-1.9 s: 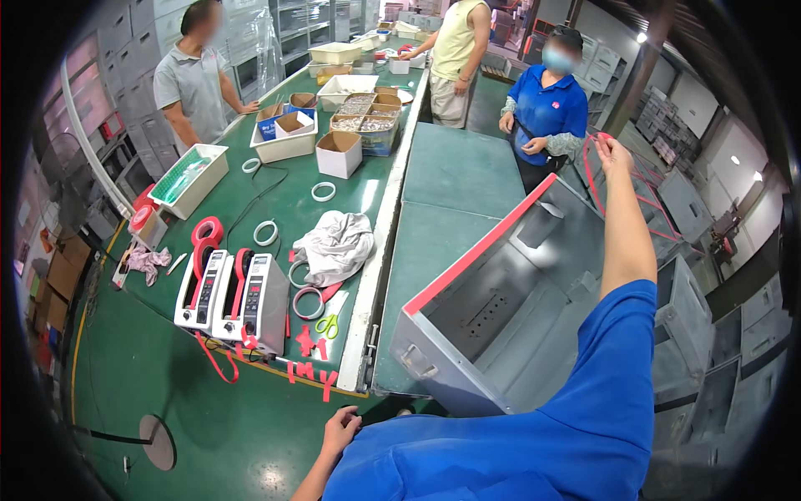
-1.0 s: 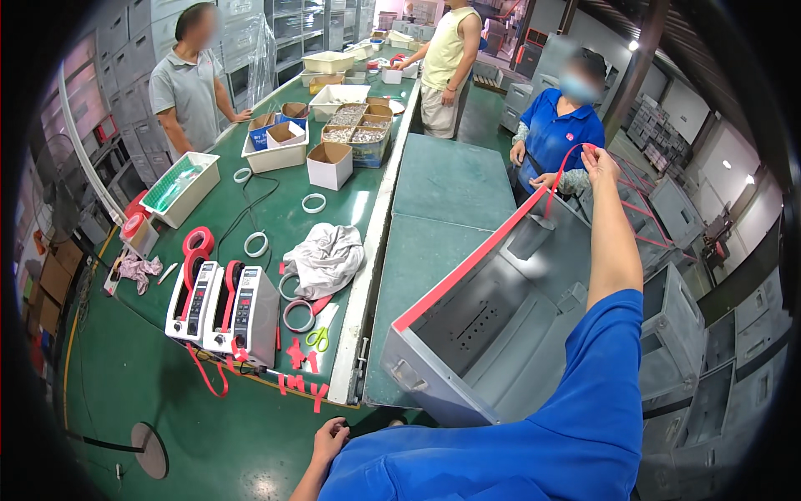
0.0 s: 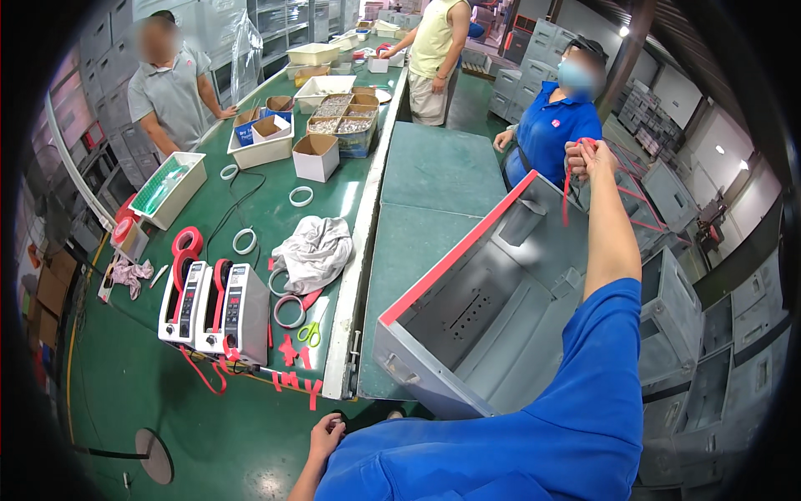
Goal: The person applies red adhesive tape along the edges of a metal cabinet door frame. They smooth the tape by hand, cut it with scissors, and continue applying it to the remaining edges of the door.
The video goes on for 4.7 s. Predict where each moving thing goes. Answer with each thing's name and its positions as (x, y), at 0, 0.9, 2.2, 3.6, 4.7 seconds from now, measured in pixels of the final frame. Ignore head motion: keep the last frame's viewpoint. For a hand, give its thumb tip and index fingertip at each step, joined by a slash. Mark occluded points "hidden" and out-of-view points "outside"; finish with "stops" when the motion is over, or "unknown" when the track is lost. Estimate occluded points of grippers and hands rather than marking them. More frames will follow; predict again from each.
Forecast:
red tape strip: hidden (235, 363) (429, 440) (472, 369) (464, 389)
left hand: (342, 425)/(339, 415) (241, 372)/(229, 368) (348, 414)/(356, 410) (386, 310)/(382, 299) (369, 293)/(364, 291)
right hand: (592, 140)/(588, 143) (582, 132)/(577, 128) (497, 463)/(505, 457) (566, 427)/(567, 430) (532, 438)/(533, 440)

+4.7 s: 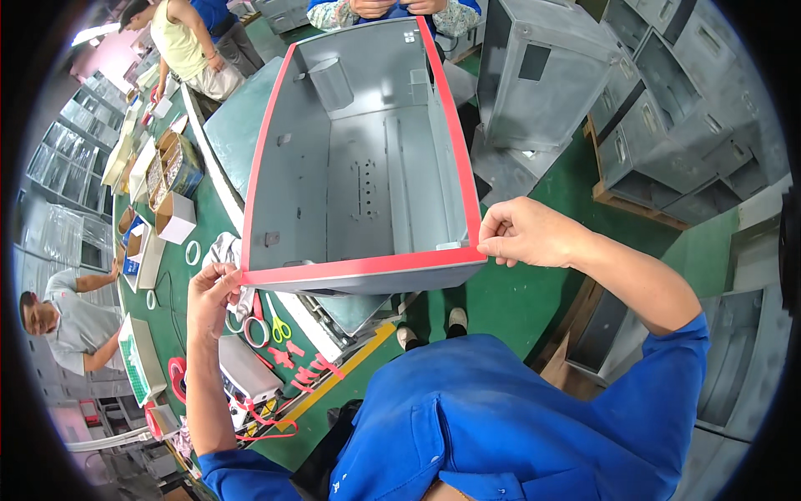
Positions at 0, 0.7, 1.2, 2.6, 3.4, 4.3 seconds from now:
right hand: (478, 250)/(487, 249) (480, 249)/(491, 250) (480, 250)/(491, 250) (474, 265)/(467, 251) (481, 253)/(482, 246) (482, 250)/(484, 246)

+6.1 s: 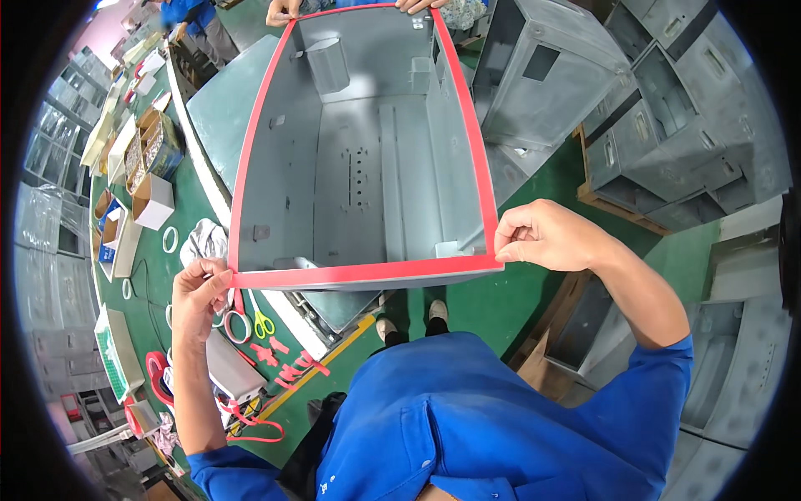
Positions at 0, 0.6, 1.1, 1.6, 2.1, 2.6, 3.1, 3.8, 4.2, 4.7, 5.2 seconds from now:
left hand: (227, 274)/(220, 278) (227, 275)/(221, 278) (230, 273)/(222, 276) (235, 273)/(232, 275) (248, 263)/(245, 266) (249, 269)/(242, 270) (250, 269)/(244, 272) (253, 269)/(244, 252) (256, 262)/(253, 240) (257, 268)/(253, 254) (253, 268)/(252, 262)
right hand: (500, 257)/(504, 256) (503, 258)/(502, 241) (508, 262)/(507, 247) (508, 253)/(510, 245) (516, 245)/(524, 237) (517, 244)/(521, 238) (518, 242)/(523, 238) (516, 242)/(517, 236) (513, 244)/(513, 232) (513, 248)/(517, 240) (516, 251)/(517, 242)

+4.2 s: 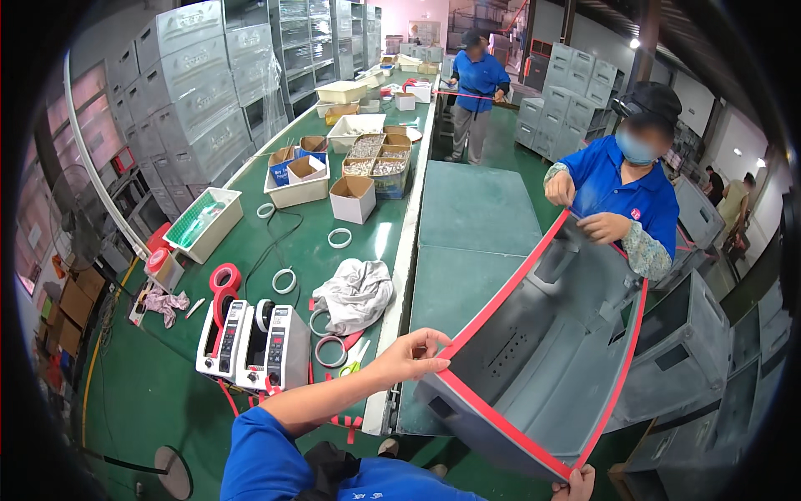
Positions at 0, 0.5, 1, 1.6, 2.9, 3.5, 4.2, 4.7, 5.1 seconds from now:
gray metal cabinet box: (536, 351) (536, 351) (536, 351) (536, 351) (531, 356) (531, 355) (528, 368) stops
left hand: (447, 363)/(451, 345) (440, 364)/(443, 353) (438, 362)/(440, 357) (437, 361)/(439, 356) (430, 351)/(432, 346) (407, 339)/(412, 335) (417, 374)/(408, 346) (485, 430)/(485, 388) (515, 470)/(521, 426)
right hand: (575, 470)/(579, 464) (575, 473)/(577, 470) (575, 476)/(576, 471) (575, 474)/(577, 472) (577, 470)/(576, 466) (576, 471)/(569, 465) (579, 438)/(584, 430) (576, 428)/(579, 421) (577, 425)/(580, 421)

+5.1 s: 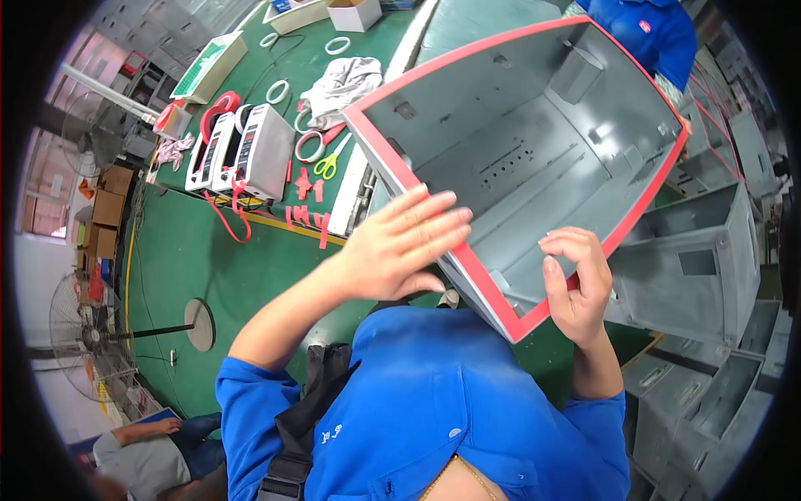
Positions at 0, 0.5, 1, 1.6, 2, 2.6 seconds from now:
gray metal cabinet box: (513, 169) (500, 166) (510, 155) (519, 127) (519, 130) (523, 135)
red tape strip: (438, 225) (452, 202) (480, 269) (381, 148) (421, 202) (435, 226)
left hand: (446, 294)/(463, 227) (518, 363)/(539, 334) (503, 362)/(537, 350) (364, 124)/(360, 94) (362, 114)/(370, 93) (361, 111)/(374, 96)
right hand: (546, 257)/(550, 248) (563, 263)/(555, 244) (376, 211)/(368, 132) (378, 255)/(388, 165) (451, 346)/(478, 282) (496, 349)/(517, 324)

